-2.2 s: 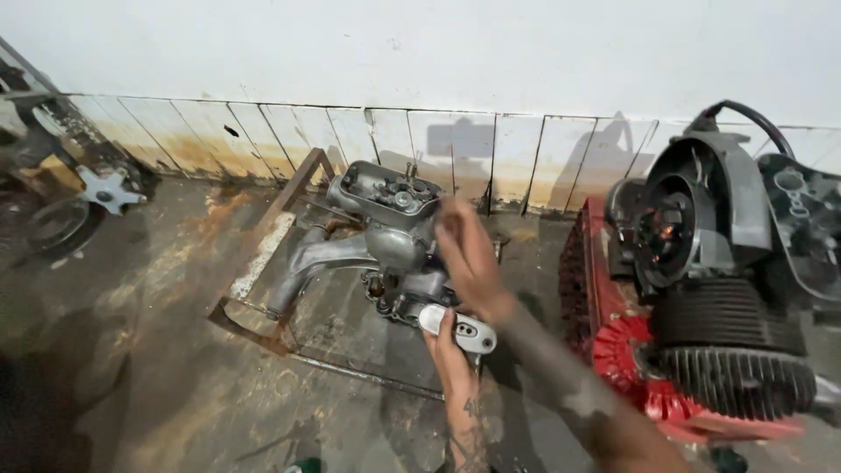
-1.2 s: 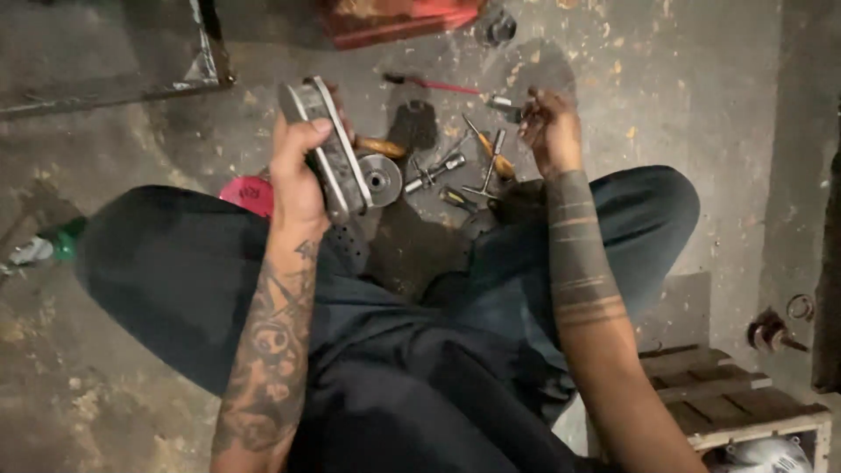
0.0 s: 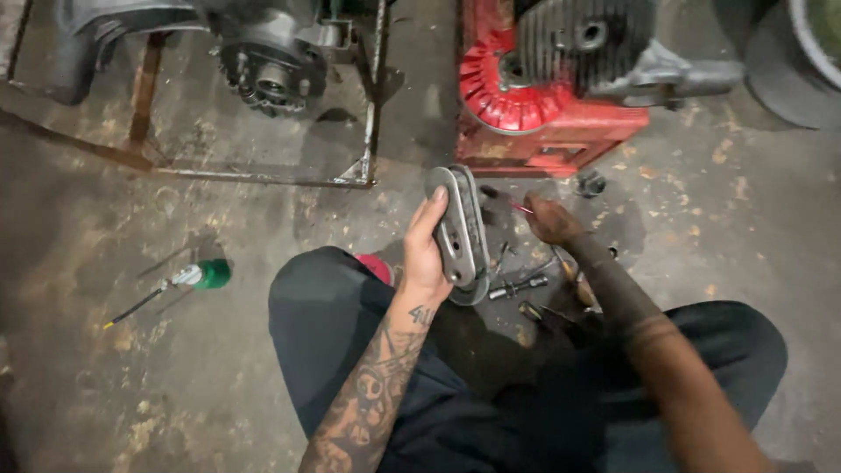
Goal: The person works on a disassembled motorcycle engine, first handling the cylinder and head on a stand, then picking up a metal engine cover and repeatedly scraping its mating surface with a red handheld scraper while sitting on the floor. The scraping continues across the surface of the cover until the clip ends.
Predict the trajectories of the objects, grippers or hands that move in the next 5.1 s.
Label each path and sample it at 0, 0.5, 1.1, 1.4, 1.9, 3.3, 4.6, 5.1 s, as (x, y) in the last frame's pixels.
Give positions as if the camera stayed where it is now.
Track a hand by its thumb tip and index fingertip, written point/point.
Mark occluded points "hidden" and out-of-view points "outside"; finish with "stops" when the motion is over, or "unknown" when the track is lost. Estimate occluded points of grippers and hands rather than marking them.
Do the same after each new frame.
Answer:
oval metal engine cover: (459, 229) (487, 228) (493, 253) (498, 256) (499, 254) (497, 254) (574, 264) (584, 289)
red toothbrush-like scraper: (518, 206) (561, 282) (536, 297) (558, 260) (531, 279) (556, 249) (631, 284) (638, 304)
left hand: (443, 194)/(447, 206) (475, 193)/(490, 210) (484, 224)/(491, 220) (490, 236)/(494, 222) (496, 236)/(505, 225) (501, 225)/(501, 220) (569, 245)/(583, 234) (576, 267)/(596, 261)
right hand: (527, 215)/(530, 207) (562, 290)/(567, 278) (541, 292)/(553, 281) (563, 259)/(579, 253) (538, 270)/(557, 269) (560, 247)/(579, 255) (640, 284)/(650, 290) (650, 304)/(660, 309)

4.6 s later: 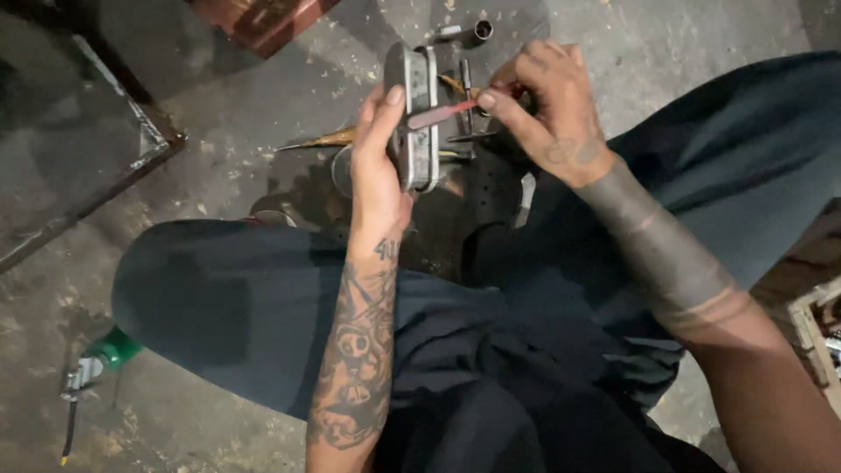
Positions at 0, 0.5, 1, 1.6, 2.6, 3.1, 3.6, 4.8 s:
oval metal engine cover: (414, 118) (429, 140) (408, 150) (402, 170) (412, 184) (402, 159) (420, 124) outside
red toothbrush-like scraper: (467, 105) (484, 121) (463, 128) (442, 152) (441, 150) (442, 130) (490, 80) outside
left hand: (392, 102)/(405, 79) (405, 122)/(424, 102) (385, 134)/(401, 114) (384, 143)/(393, 135) (389, 157)/(403, 149) (388, 119)/(397, 118) (402, 87)/(400, 68) outside
right hand: (482, 98)/(496, 97) (500, 113)/(514, 112) (481, 123)/(489, 116) (456, 150)/(467, 158) (454, 141)/(457, 151) (455, 124)/(453, 140) (518, 66)/(522, 65) outside

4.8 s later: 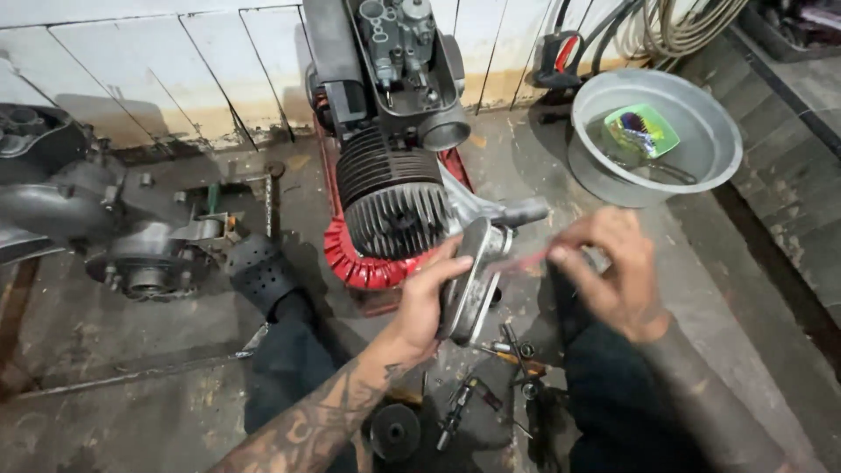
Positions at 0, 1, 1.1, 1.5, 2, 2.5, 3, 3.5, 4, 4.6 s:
oval metal engine cover: (473, 282) (476, 276) (480, 278) (486, 279) (482, 265) (468, 281) (465, 283) (464, 282) (467, 279) (449, 263)
red toothbrush-like scraper: (532, 259) (520, 262) (492, 294) (511, 283) (503, 312) (524, 251) (488, 290) (520, 255) (496, 297) (505, 274)
left hand: (473, 270)/(491, 237) (477, 254)/(491, 235) (479, 253)/(501, 235) (457, 253)/(492, 244) (449, 231)/(496, 224) (454, 250)/(469, 241) (442, 251)/(476, 241) (463, 244)/(470, 237) (468, 243)/(487, 238) (428, 228)/(453, 224)
right hand: (551, 251)/(552, 246) (538, 259)/(543, 245) (512, 288)/(520, 274) (527, 283)/(537, 269) (523, 306)/(535, 290) (543, 248)/(558, 242) (506, 285)/(519, 274) (535, 254)/(547, 244) (512, 285)/(527, 280) (521, 274)/(536, 269)

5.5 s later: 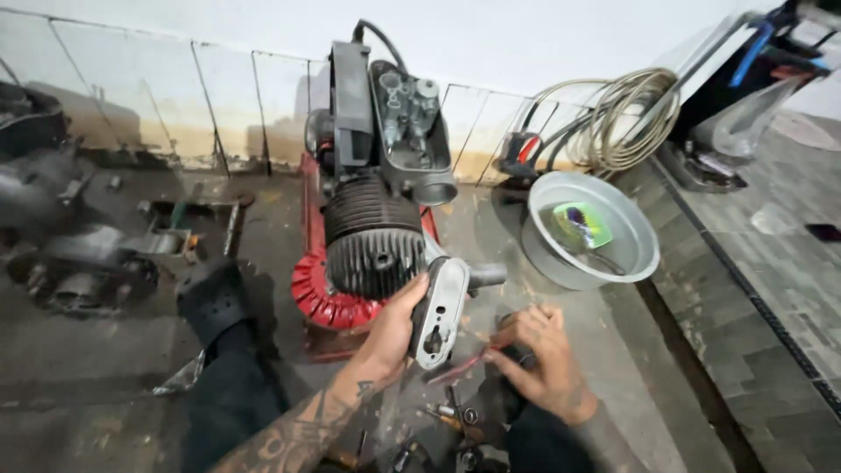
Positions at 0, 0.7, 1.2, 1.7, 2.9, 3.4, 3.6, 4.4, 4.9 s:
oval metal engine cover: (440, 313) (462, 333) (465, 338) (464, 336) (489, 377) (496, 398) (499, 398) (491, 413) (497, 411)
red toothbrush-like scraper: (469, 364) (503, 317) (492, 332) (517, 299) (534, 323) (524, 422) stops
left hand: (423, 279)/(455, 282) (448, 303)/(469, 303) (449, 300)/(467, 305) (456, 302)/(472, 302) (488, 349)/(502, 328) (503, 373)/(516, 371) (506, 376)/(519, 368) (503, 388)/(515, 381) (506, 387)/(516, 375)
right hand: (486, 360)/(497, 353) (518, 311)/(524, 309) (504, 325)/(518, 323) (532, 297)/(541, 295) (539, 361)/(525, 357) (510, 403)/(504, 385) (570, 397)/(575, 380) (578, 377)/(602, 365) (569, 373)/(602, 366)

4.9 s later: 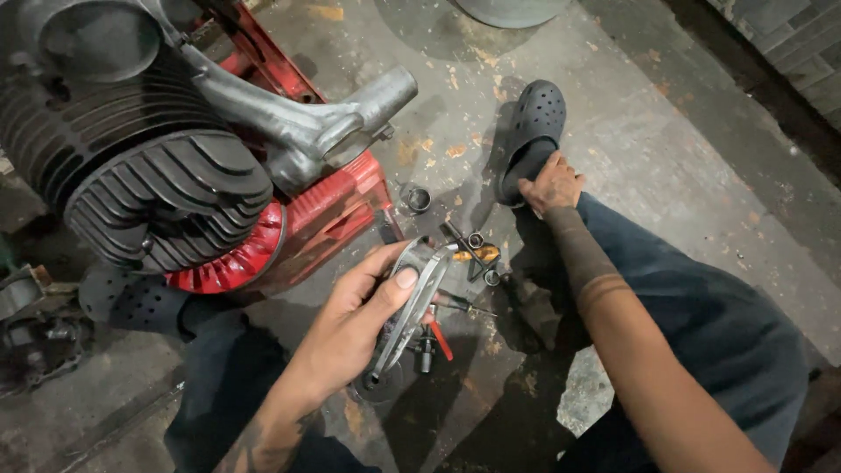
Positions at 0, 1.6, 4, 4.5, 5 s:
oval metal engine cover: (409, 309) (368, 286) (324, 307) (318, 307) (373, 219)
red toothbrush-like scraper: (438, 334) (438, 334) (344, 235) (346, 231) (427, 134)
left hand: (406, 281)/(427, 251) (356, 248)/(374, 231) unknown
right hand: (524, 181)/(558, 158) (457, 250)/(435, 228) (345, 328)/(362, 286) (342, 329)/(364, 286) (401, 224)/(412, 201)

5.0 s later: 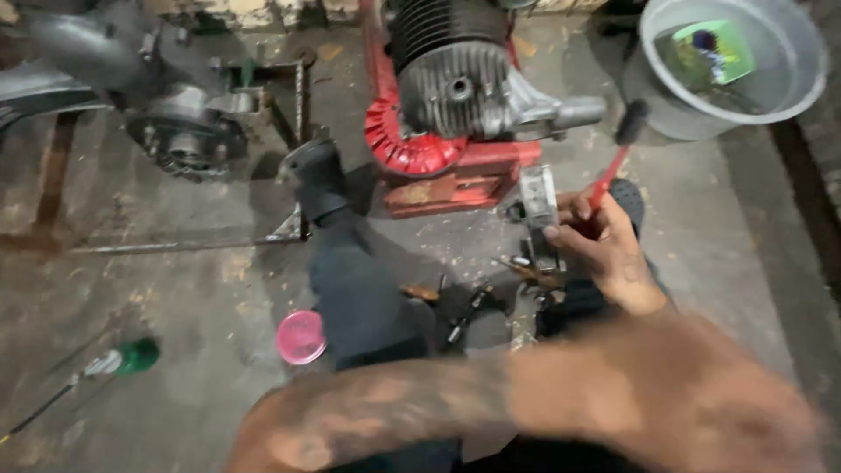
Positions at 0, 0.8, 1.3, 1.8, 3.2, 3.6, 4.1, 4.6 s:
oval metal engine cover: (539, 210) (467, 226) (477, 230) (491, 236) (472, 235) (493, 234) (483, 232) (455, 233)
red toothbrush-like scraper: (611, 168) (533, 234) (516, 237) (536, 229) (509, 226) (519, 216) (545, 181) (500, 229)
right hand: (560, 222)/(577, 209) (563, 244)/(570, 259) (540, 235)/(545, 220) (567, 231)/(580, 225) (538, 221)/(546, 212) (550, 210)/(561, 203) (568, 193)/(579, 187) (528, 222)/(542, 218)

